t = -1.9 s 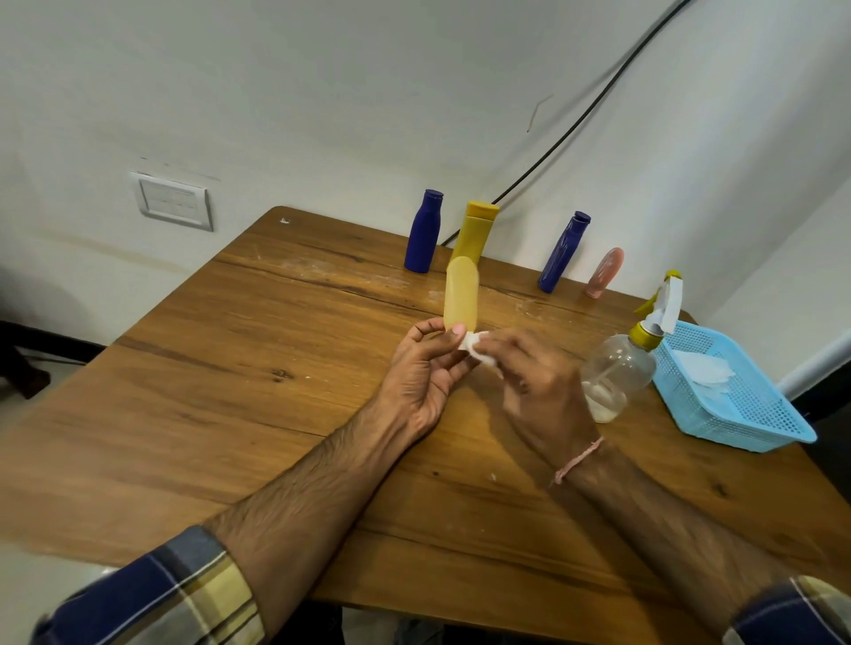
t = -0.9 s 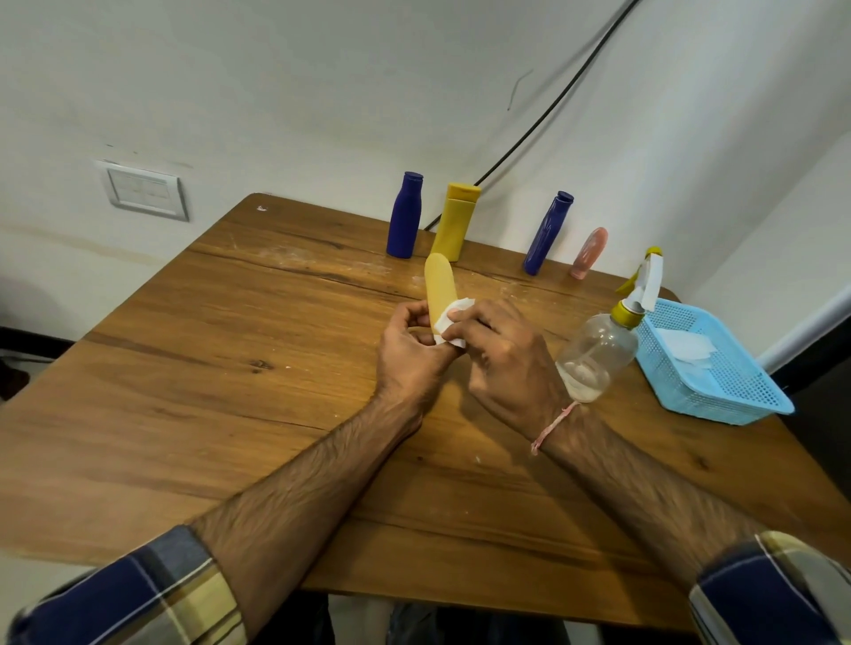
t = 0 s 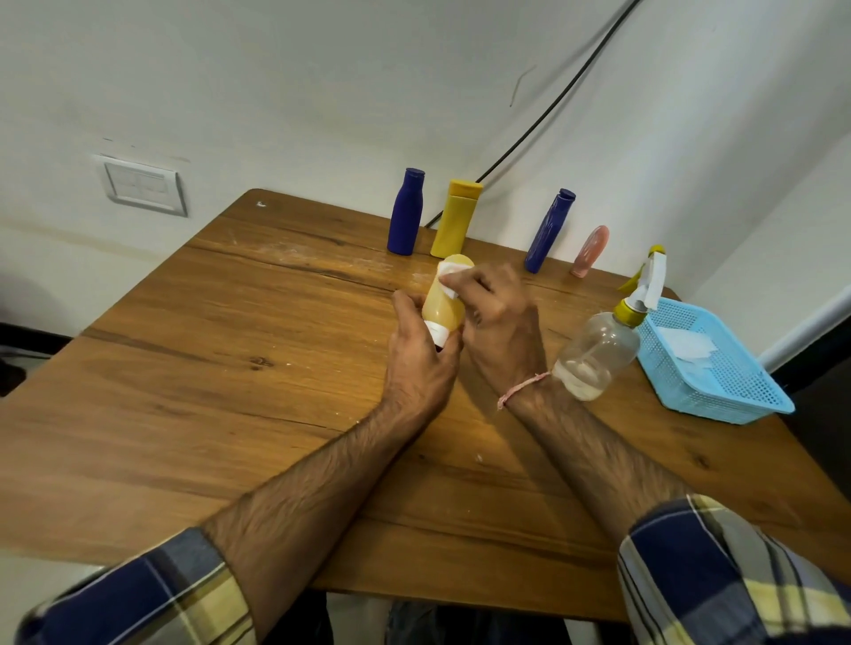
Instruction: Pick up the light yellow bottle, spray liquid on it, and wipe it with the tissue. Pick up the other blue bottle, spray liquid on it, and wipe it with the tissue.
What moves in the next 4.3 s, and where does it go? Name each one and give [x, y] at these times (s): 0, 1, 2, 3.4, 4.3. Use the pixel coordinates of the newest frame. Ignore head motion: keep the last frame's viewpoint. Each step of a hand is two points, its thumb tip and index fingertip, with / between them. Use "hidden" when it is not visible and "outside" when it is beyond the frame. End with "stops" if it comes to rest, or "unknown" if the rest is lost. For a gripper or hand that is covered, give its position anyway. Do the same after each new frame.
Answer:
light yellow bottle: [445, 301] [441, 296] [455, 265] [499, 236] [500, 239]
folded white tissue: [451, 274] [493, 328] [493, 339] [481, 346] [481, 344]
left hand: [462, 323]/[428, 299] [471, 322]/[424, 293] [462, 285]/[440, 261] [501, 256]/[480, 230] [555, 238]/[560, 198]
right hand: [459, 309]/[449, 282] [505, 323]/[501, 303] [490, 334]/[490, 319] [482, 332]/[473, 324] [483, 326]/[482, 319]

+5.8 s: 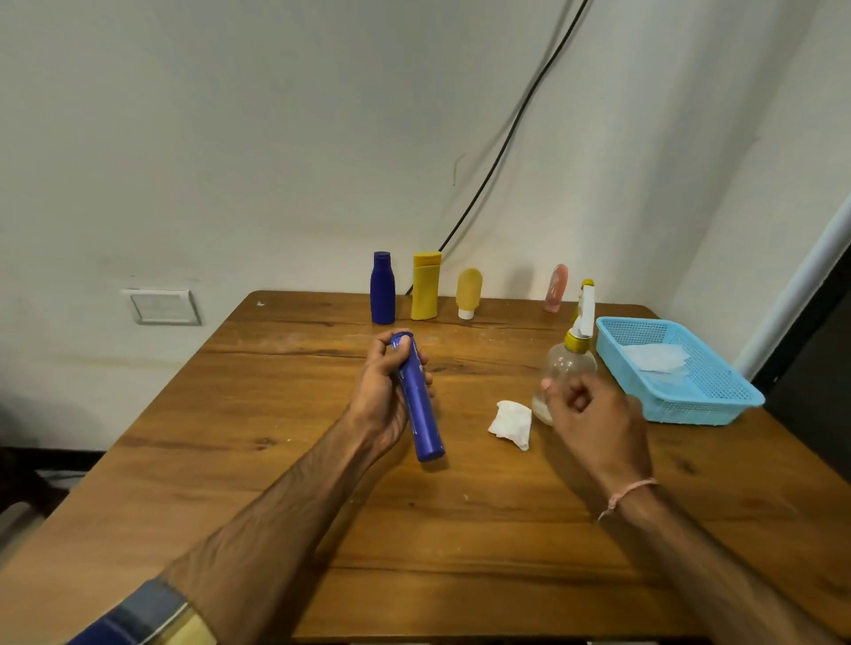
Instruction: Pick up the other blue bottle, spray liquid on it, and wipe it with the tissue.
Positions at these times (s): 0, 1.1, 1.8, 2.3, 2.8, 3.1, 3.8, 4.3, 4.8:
blue bottle: [418, 398] [429, 394] [436, 396] [429, 389] [394, 395] [392, 386] [397, 386] [406, 387] [406, 387]
clear spray bottle: [569, 364] [550, 403] [488, 413] [521, 452] [514, 432] [495, 441] [536, 333] [570, 350] [568, 350]
left hand: [409, 344]/[411, 335] [430, 383]/[393, 345] [435, 404]/[406, 341] [433, 397]/[404, 348] [386, 355]/[413, 364] [377, 351]/[409, 350] [380, 353]/[411, 346] stops
right hand: [552, 376]/[565, 391] [492, 362]/[491, 347] [425, 387]/[427, 378] [446, 430]/[439, 406] [444, 401]/[436, 380] [420, 414]/[419, 412] [499, 293]/[520, 284] [544, 324]/[582, 304] [507, 402]/[520, 402]

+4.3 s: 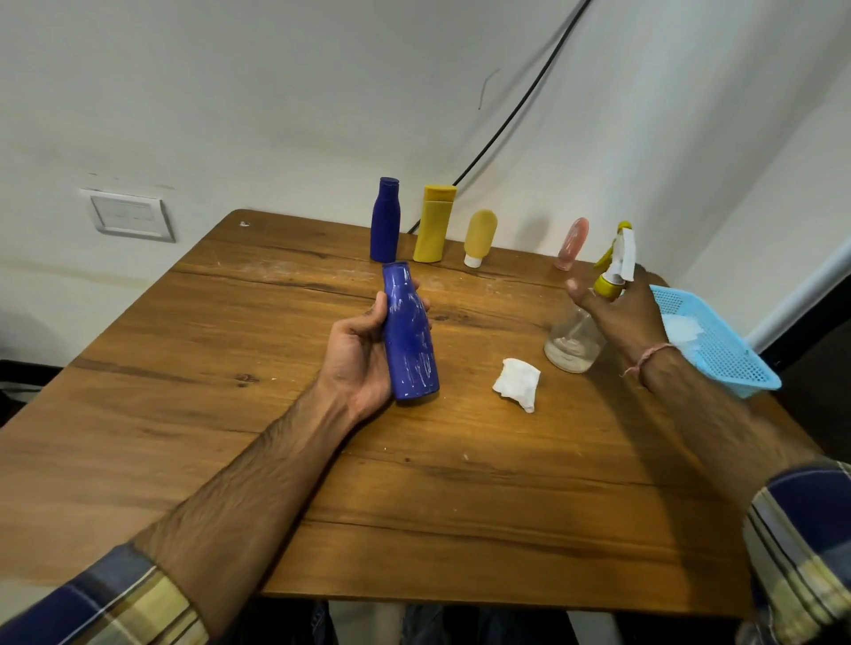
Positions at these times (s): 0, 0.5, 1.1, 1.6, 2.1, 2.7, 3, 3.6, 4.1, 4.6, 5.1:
folded white tissue: [517, 383] [513, 378] [397, 383] [409, 379] [418, 344] [412, 283] [391, 334] [380, 335] [380, 379] [427, 373] [432, 368]
blue bottle: [408, 334] [407, 333] [407, 328] [408, 333] [412, 337] [420, 346] [412, 342] [408, 338] [406, 326] [427, 345] [425, 349]
left hand: [391, 300]/[415, 289] [386, 299]/[417, 294] [389, 300]/[424, 302] [389, 298]/[420, 301] [394, 298]/[427, 298] [409, 302]/[439, 309] [401, 300]/[435, 308] [398, 308]/[432, 311] [393, 307]/[420, 306] [417, 313]/[429, 317] [417, 312]/[418, 303]
right hand: [568, 280]/[610, 263] [515, 360]/[527, 361] [418, 388]/[400, 379] [432, 395]/[415, 379] [439, 350]/[426, 335] [429, 298]/[419, 282] [421, 353]/[412, 336] [412, 348]/[404, 329] [424, 379]/[409, 359] [458, 386]/[443, 371] [461, 374]/[446, 364]

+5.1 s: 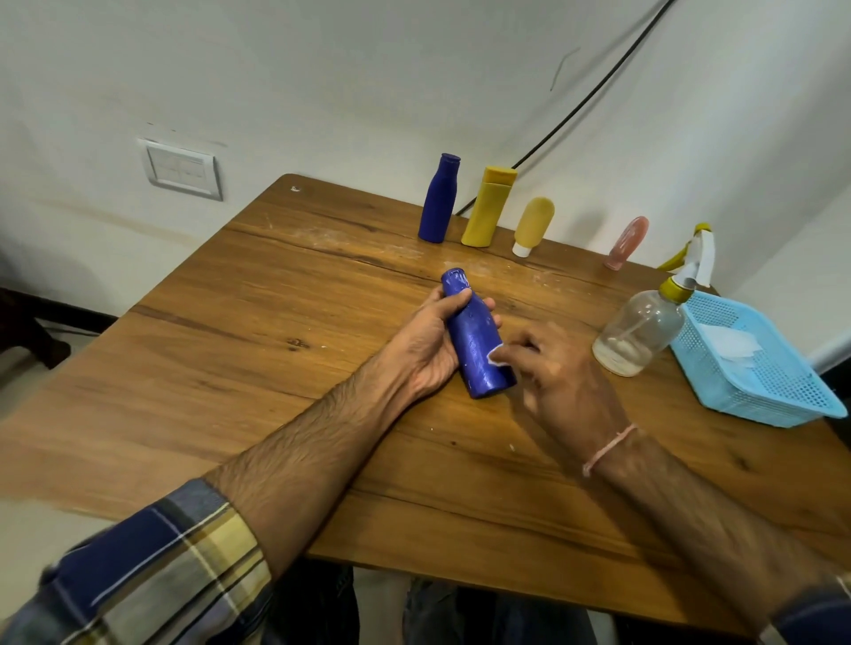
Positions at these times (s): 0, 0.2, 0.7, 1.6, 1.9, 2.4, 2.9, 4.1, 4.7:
folded white tissue: [496, 355] [463, 347] [458, 360] [471, 286] [466, 296] [478, 280] [476, 259] [478, 316] [459, 313]
blue bottle: [476, 335] [466, 329] [463, 320] [478, 337] [476, 332] [472, 336] [473, 337] [456, 332] [451, 333]
left hand: [473, 296]/[473, 287] [457, 286]/[472, 291] [450, 284]/[459, 282] [464, 284]/[499, 285] [463, 280]/[493, 275] [463, 282]/[489, 283] [463, 279]/[495, 284] [438, 275]/[473, 298] [453, 269]/[478, 291]
right hand: [513, 364]/[499, 352] [483, 375]/[467, 364] [474, 383]/[456, 368] [484, 303]/[474, 285] [486, 311]/[475, 293] [489, 292]/[483, 269] [486, 274]/[480, 258] [490, 327]/[477, 306] [475, 331]/[461, 311]

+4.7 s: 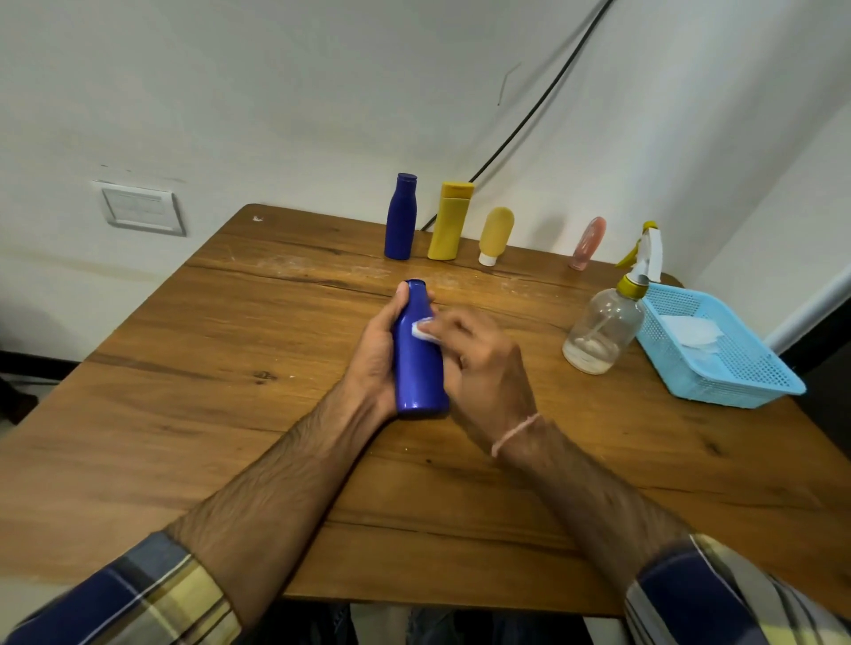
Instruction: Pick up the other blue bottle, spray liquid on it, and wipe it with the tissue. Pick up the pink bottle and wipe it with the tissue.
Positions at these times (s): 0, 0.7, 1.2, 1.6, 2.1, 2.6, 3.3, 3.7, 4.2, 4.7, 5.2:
folded white tissue: [424, 330] [436, 361] [497, 374] [500, 376] [495, 379] [494, 374] [499, 368] [514, 364] [532, 358] [549, 353] [470, 366]
blue bottle: [418, 351] [414, 349] [414, 350] [461, 284] [561, 207] [543, 230] stops
pink bottle: [588, 242] [588, 242] [588, 242] [588, 242] [588, 242] [588, 242] [588, 242] [563, 258] [525, 283] [480, 313] [449, 343]
left hand: [414, 287]/[442, 307] [392, 285]/[426, 300] [394, 280]/[427, 303] [448, 219]/[451, 229] [566, 172]/[576, 168] [542, 201]/[557, 193] [599, 212]/[607, 198] unknown
right hand: [441, 346]/[426, 327] [451, 364]/[431, 342] [496, 366]/[496, 346] [491, 364]/[489, 350] [489, 363]/[480, 347] [493, 362]/[482, 345] [503, 354]/[490, 339] unknown

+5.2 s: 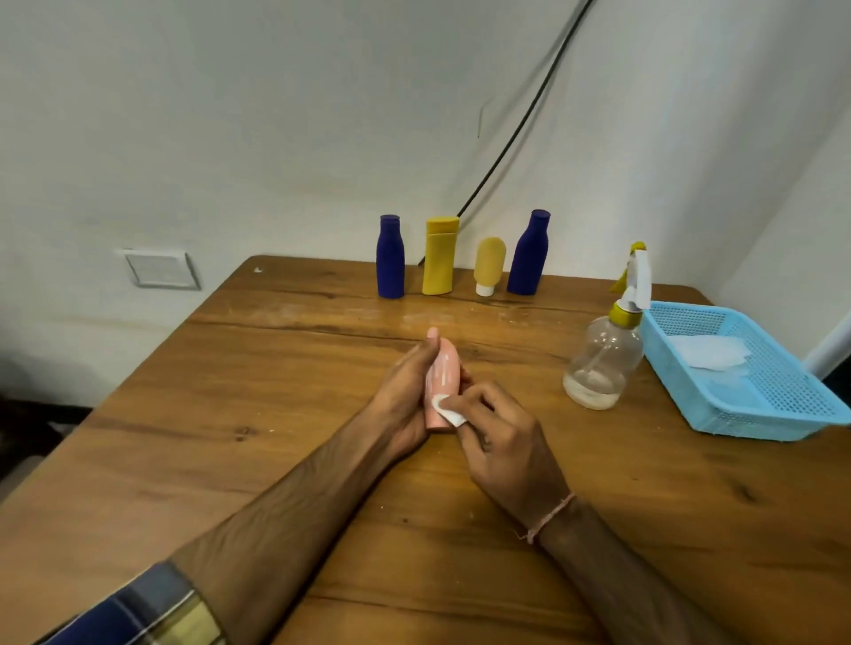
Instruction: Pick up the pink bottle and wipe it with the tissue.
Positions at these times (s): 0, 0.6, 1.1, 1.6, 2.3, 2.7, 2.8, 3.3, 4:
folded white tissue: [449, 411] [474, 365] [486, 366] [466, 380] [480, 373] [476, 376] [493, 363] [498, 355] [482, 351]
left hand: [440, 329]/[459, 355] [438, 331]/[469, 328] [451, 335]/[480, 327] [460, 342]/[489, 335] [451, 336]/[481, 345] [448, 328]/[476, 350] [460, 337]/[484, 352] [450, 344]/[462, 334] [452, 335]/[464, 344]
right hand: [465, 416]/[447, 396] [465, 357]/[469, 343] [475, 355]/[480, 347] [462, 373]/[464, 364] [467, 363]/[470, 352] [468, 359]/[473, 350] [483, 345]/[490, 337] [490, 338]/[495, 329] [489, 344]/[485, 326]

